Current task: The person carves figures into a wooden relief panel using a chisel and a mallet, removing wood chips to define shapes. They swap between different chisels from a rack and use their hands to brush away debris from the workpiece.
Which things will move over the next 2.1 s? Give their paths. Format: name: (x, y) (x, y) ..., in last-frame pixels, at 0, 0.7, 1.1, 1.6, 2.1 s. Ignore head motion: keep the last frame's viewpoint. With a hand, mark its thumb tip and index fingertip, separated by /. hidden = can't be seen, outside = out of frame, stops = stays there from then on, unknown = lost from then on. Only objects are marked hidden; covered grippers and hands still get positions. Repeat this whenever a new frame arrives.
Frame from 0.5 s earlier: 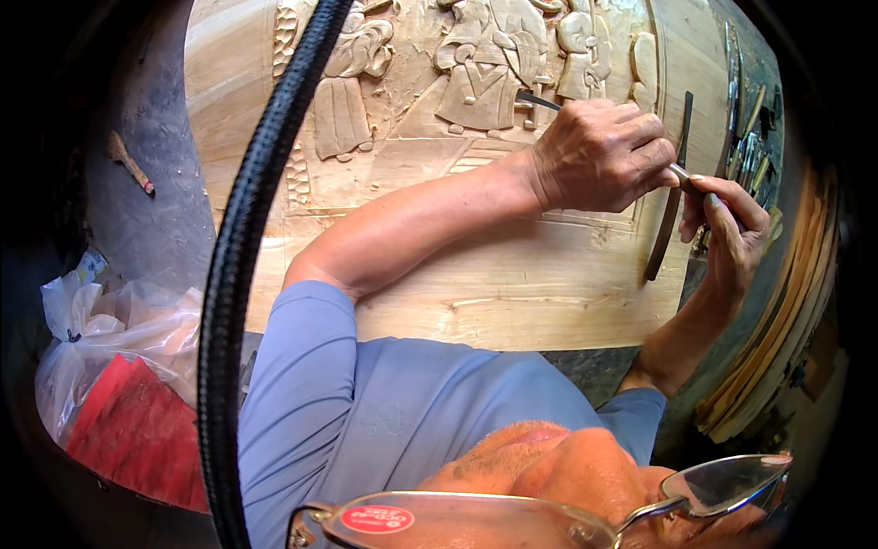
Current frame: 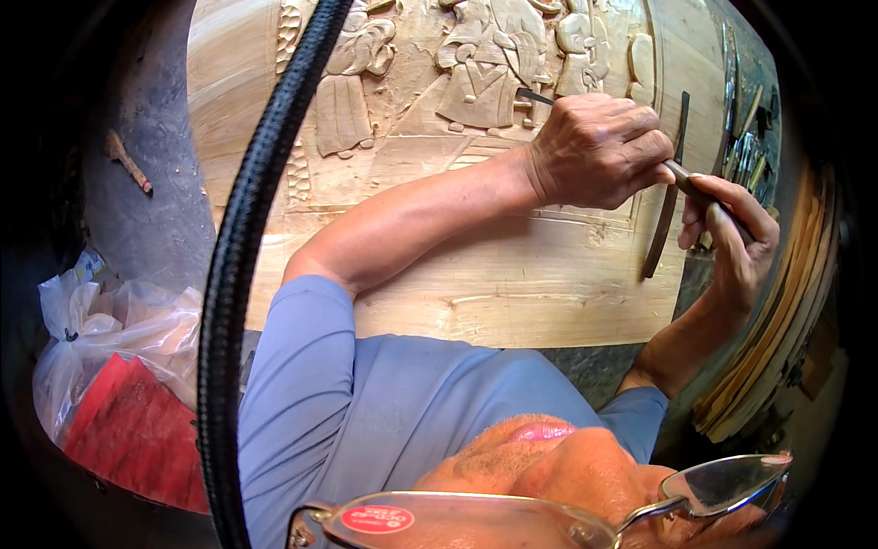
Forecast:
wooden-handled carving chisel: (667, 165) (635, 279) (608, 340) (673, 297) (661, 282)
left hand: (675, 177)/(657, 150) (564, 79)/(582, 86) (597, 339)/(589, 301) (483, 276)/(484, 234) (480, 255)/(478, 235)
right hand: (715, 210)/(695, 172) (651, 111)/(633, 49) (594, 381)/(617, 350) (628, 304)/(642, 295) (608, 288)/(624, 277)

